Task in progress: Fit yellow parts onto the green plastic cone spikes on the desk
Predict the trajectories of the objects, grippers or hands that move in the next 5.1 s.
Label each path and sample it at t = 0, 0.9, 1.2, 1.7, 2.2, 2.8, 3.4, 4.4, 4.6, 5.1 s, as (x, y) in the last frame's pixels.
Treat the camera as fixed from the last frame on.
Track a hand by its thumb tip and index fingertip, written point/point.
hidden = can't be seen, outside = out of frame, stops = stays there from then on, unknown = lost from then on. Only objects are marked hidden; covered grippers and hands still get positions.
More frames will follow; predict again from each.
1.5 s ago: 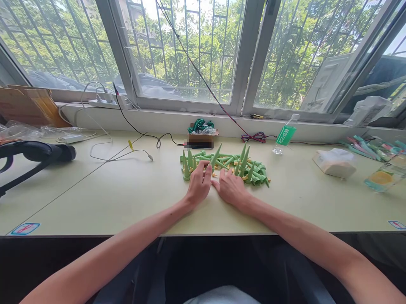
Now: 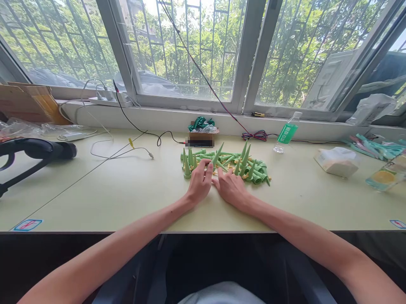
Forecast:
left hand: (213, 164)/(214, 168) (215, 166)/(214, 172) (220, 167)/(216, 172) (224, 173)/(219, 173) (223, 172)/(219, 176) (219, 166)/(217, 170) stops
right hand: (213, 180)/(220, 171) (227, 177)/(221, 176) (225, 176)/(222, 177) (224, 178)/(221, 177) (223, 177)/(220, 176) (221, 169)/(216, 167) (223, 166)/(218, 165) stops

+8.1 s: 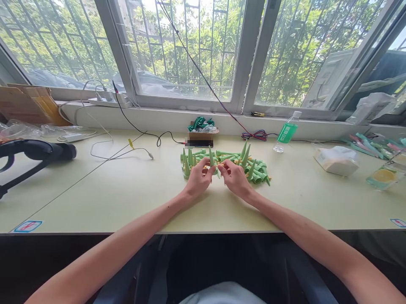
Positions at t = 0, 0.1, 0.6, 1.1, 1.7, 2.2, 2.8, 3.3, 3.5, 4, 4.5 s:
large green plastic cone spike: (211, 159) (211, 158) (213, 159) (217, 159) (216, 167) (215, 162) (212, 164) (218, 165) (218, 164) (218, 161) (215, 165)
left hand: (217, 166)/(215, 167) (217, 166)/(215, 167) (217, 168)/(216, 167) (215, 163)/(213, 168) (221, 169)/(217, 176) (222, 171)/(213, 174) (210, 158)/(216, 174) (218, 167)/(218, 165) (219, 170)/(218, 164) (220, 168)/(217, 165) (214, 162)/(217, 183)
right hand: (219, 165)/(220, 171) (219, 164)/(221, 170) (220, 164)/(223, 174) (226, 160)/(227, 169) (224, 163)/(226, 173) (224, 162)/(226, 172) (223, 163)/(226, 172) (225, 160)/(231, 172) (226, 160)/(233, 172) (226, 159)/(230, 170) (224, 163)/(226, 172)

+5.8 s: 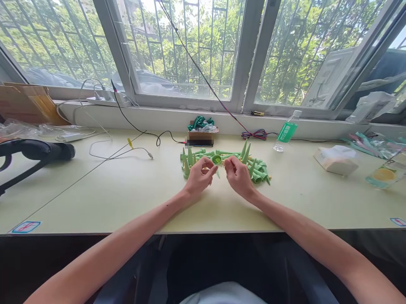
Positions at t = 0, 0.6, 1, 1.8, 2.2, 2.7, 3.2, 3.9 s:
large green plastic cone spike: (217, 160) (216, 168) (217, 165) (214, 167) (218, 173) (215, 163) (215, 167) (217, 166)
left hand: (218, 164)/(212, 168) (216, 162)/(220, 176) (222, 171)/(224, 166) (215, 161)/(218, 176) (219, 166)/(217, 174) (221, 170)/(217, 164) (215, 160)/(221, 172) (221, 172)/(222, 163)

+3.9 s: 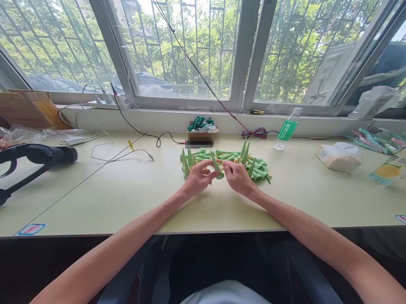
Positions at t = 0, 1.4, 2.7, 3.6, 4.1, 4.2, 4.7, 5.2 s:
left hand: (221, 172)/(222, 162) (214, 161)/(213, 173) (216, 162)/(214, 173) (213, 162)/(222, 179) (218, 170)/(218, 174) (220, 173)/(216, 175) (221, 173)/(220, 170) (215, 161)/(216, 176)

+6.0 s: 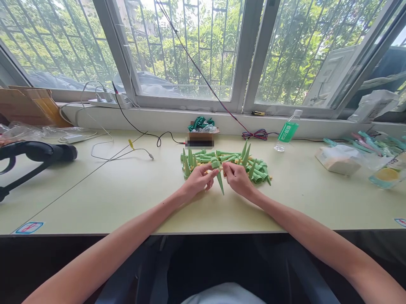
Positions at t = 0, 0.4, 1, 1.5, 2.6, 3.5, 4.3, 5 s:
large green plastic cone spike: (218, 175) (216, 169) (216, 174) (214, 173) (215, 178) (211, 178) (212, 179) (203, 153)
left hand: (221, 172)/(214, 177) (224, 175)/(216, 174) (222, 169)/(222, 178) (222, 172)/(221, 179) (220, 168)/(219, 179) (218, 171)/(218, 182) (217, 167)/(217, 181) (210, 156)/(209, 159)
right hand: (223, 163)/(227, 177) (222, 162)/(225, 177) (219, 164)/(223, 178) (218, 166)/(225, 180) (219, 165)/(225, 179) (216, 170)/(224, 183) (216, 168)/(224, 181) (214, 176)/(213, 178)

